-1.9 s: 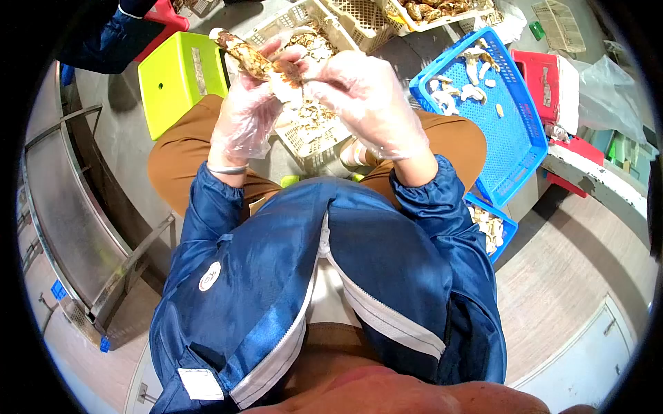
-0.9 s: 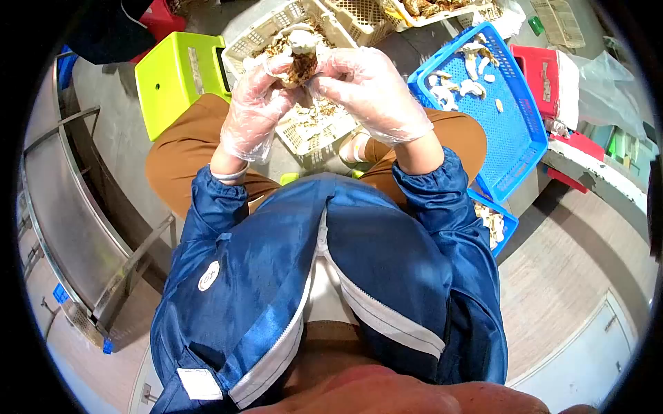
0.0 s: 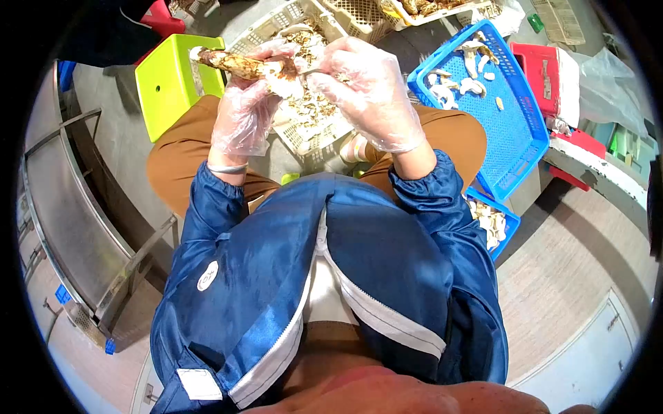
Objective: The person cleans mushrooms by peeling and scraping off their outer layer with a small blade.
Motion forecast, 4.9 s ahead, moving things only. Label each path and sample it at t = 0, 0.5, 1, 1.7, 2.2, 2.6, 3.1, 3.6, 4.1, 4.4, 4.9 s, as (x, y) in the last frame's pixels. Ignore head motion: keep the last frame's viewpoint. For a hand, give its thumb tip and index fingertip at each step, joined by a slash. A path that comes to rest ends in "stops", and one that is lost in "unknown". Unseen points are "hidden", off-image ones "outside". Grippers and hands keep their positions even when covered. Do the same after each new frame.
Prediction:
long slender mushroom: (249, 68) (252, 71) (258, 69) (259, 71) (265, 75) (260, 72) (263, 73) (253, 66) (268, 71) stops
small metal blade: (307, 71) (296, 78) (300, 74) (306, 78) (322, 59) (300, 83) (311, 76) (305, 89) (314, 71) (309, 77) (309, 85)
left hand: (267, 80)/(269, 51) (287, 87)/(285, 51) (289, 81)/(288, 55) (286, 83)/(291, 58) (276, 93)/(291, 63) (268, 79)/(277, 53) (277, 85)/(289, 56) (275, 73)/(275, 45) (270, 76)/(287, 46) (268, 75)/(291, 50) (259, 69)/(293, 54)
right hand: (318, 80)/(322, 73) (311, 85)/(308, 75) (307, 84)/(308, 75) (320, 88)/(308, 76) (326, 67)/(322, 67) (312, 94)/(310, 83) (321, 82)/(315, 73) (313, 99)/(310, 85) (326, 79)/(328, 68) (320, 86)/(316, 76) (317, 94)/(317, 82)

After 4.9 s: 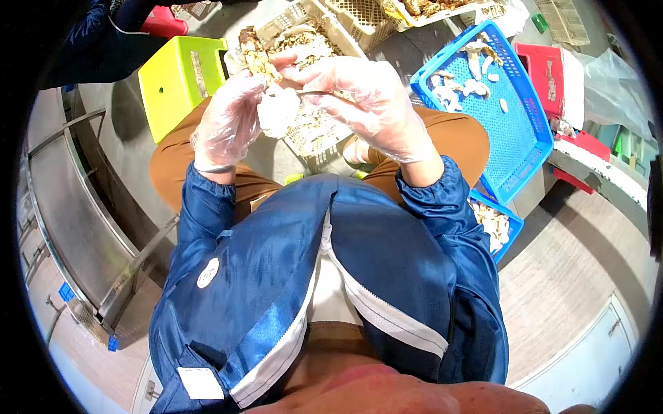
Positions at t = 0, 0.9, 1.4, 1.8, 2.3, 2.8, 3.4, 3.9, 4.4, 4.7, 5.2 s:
long slender mushroom: (266, 77) (267, 74) (277, 75) (274, 74) (278, 67) (269, 65) (289, 62) (273, 57) (281, 62) (287, 66) (294, 64)
small metal blade: (305, 92) (296, 99) (295, 106) (317, 69) (301, 100) (315, 70) (301, 96) (341, 55) (302, 101) (311, 90) (305, 105)
left hand: (255, 76)/(290, 59) (259, 79)/(281, 52) (274, 85)/(288, 61) (271, 86)/(292, 57) (269, 91)/(277, 58) (261, 80)/(282, 45) (277, 91)/(288, 56) (259, 65)/(287, 40) (265, 61)/(299, 42) (266, 67)/(300, 45) (286, 77)/(301, 61)
right hand: (313, 101)/(312, 88) (308, 109)/(309, 99) (306, 113)/(304, 102) (324, 79)/(323, 81) (312, 108)/(311, 99) (323, 80)/(325, 71) (315, 105)/(313, 93) (345, 68)/(348, 59) (313, 111)/(311, 99) (320, 102)/(315, 95) (314, 112)/(315, 100)

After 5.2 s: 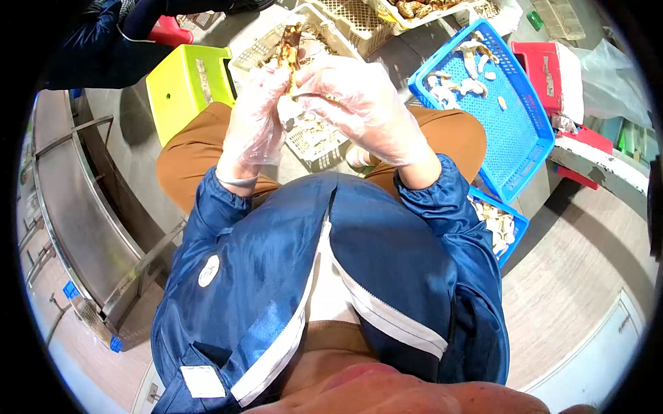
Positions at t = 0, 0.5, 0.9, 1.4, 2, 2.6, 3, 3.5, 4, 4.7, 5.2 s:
long slender mushroom: (290, 64) (294, 81) (278, 74) (296, 79) (290, 74) (297, 74) (297, 73) (301, 73) (288, 71) (293, 78) (285, 76)
small metal blade: (297, 96) (374, 28) (317, 61) (307, 69) (303, 80) (345, 33) (310, 73) (325, 48) (300, 79) (306, 71) (362, 32)
left hand: (282, 75)/(297, 61) (274, 72)/(293, 66) (261, 74)/(286, 66) (284, 83)/(302, 71) (279, 75)/(298, 65) (274, 77)/(297, 70) (282, 74)/(297, 63) (286, 79)/(299, 66) (271, 69)/(295, 64) (279, 72)/(302, 64) (274, 62)/(310, 64)
right hand: (306, 103)/(307, 92) (379, 35)/(380, 26) (328, 68)/(329, 62) (315, 77)/(314, 68) (314, 90)/(315, 83) (354, 42)/(353, 33) (321, 83)/(318, 75) (335, 55)/(333, 46) (312, 88)/(309, 83) (313, 80)/(310, 75) (364, 44)/(365, 39)

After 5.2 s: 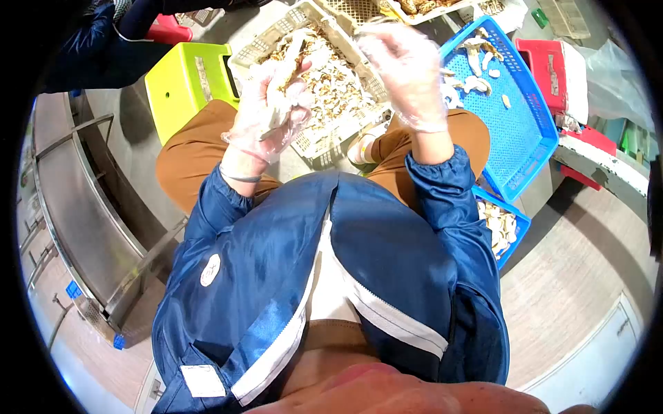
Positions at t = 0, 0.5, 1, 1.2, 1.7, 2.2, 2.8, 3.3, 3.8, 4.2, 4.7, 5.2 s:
long slender mushroom: (284, 77) (292, 90) (288, 87) (283, 83) (293, 88) (294, 87) (282, 86) (287, 88) (286, 87) (285, 85) (287, 87) (274, 76)
small metal blade: (363, 31) (301, 97) (326, 56) (376, 28) (300, 86) (305, 75) (298, 95) (300, 93) (367, 33) (301, 95) (306, 75) (292, 94)
left hand: (271, 63)/(310, 64) (285, 68)/(305, 66) (279, 70)/(306, 66) (269, 72)/(299, 66) (290, 75)/(299, 65) (281, 72)/(297, 68) (269, 76)/(294, 65) (285, 86)/(295, 67) (274, 79)/(293, 64) (281, 82)/(290, 64) (275, 78)/(297, 68) (267, 76)/(294, 61)
right hand: (365, 44)/(366, 39) (309, 103)/(308, 95) (337, 65)/(336, 56) (385, 34)/(385, 27) (305, 94)/(304, 86) (312, 83)/(308, 75) (313, 99)/(313, 92) (310, 103)/(308, 94) (374, 40)/(376, 33) (309, 101)/(308, 94) (315, 84)/(313, 77) (306, 97)/(305, 89)

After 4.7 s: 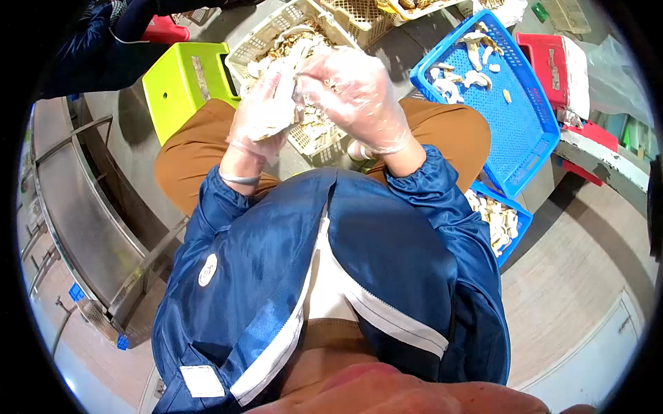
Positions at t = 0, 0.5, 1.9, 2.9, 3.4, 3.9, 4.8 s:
long slender mushroom: (284, 85) (270, 74) (249, 81) (454, 67) (463, 64) stops
small metal blade: (299, 73) (286, 94) hidden (527, 49) (532, 59) (509, 46) (509, 32)
left hand: (269, 77)/(292, 65) (261, 75)/(289, 59) (251, 87)/(273, 80) (462, 59)/(462, 61) (397, 50)/(402, 48) (402, 58)/(404, 53) (304, 58)/(304, 55)
right hand: (309, 83)/(307, 75) (300, 97)/(298, 88) (315, 86)/(317, 81) (540, 59)/(537, 55) (543, 64)/(536, 60) (520, 50)/(514, 45) (521, 38)/(516, 35)

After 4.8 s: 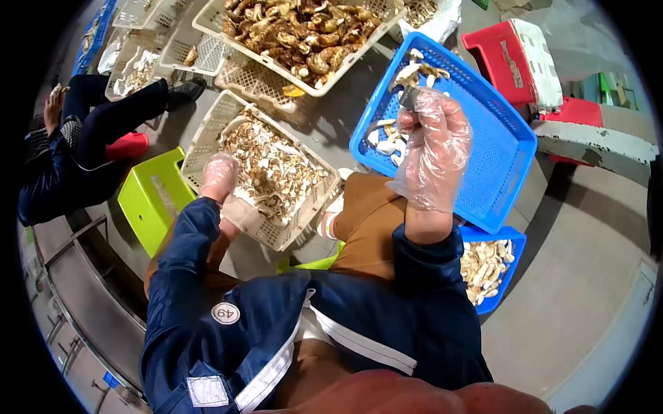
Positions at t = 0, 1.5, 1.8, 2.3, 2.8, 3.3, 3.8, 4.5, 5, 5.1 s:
small metal blade: (410, 98) (350, 103) (234, 208) (187, 275) (187, 278) (185, 279) (192, 263) (228, 213) (190, 262) (192, 262)
brown mushroom with a wide cap: hidden (217, 84) (180, 222) (179, 277) (182, 272) (187, 281) (191, 268) (193, 289) (193, 258) (194, 257)
left hand: (240, 166)/(241, 161) (218, 107)/(218, 63) (186, 241)/(173, 200) (158, 286)/(167, 264) (187, 283)/(178, 257) (188, 290)/(165, 262) (186, 278)/(172, 250) (188, 305)/(189, 252) (197, 269)/(183, 234) (199, 269)/(185, 234)
right hand: (429, 101)/(423, 97) (345, 109)/(345, 108) (242, 221)/(239, 210) (193, 285)/(189, 268) (197, 287)/(195, 276) (193, 285)/(193, 278) (199, 272)/(195, 262) (230, 225)/(232, 216) (199, 268)/(196, 264) (199, 267)/(197, 264)

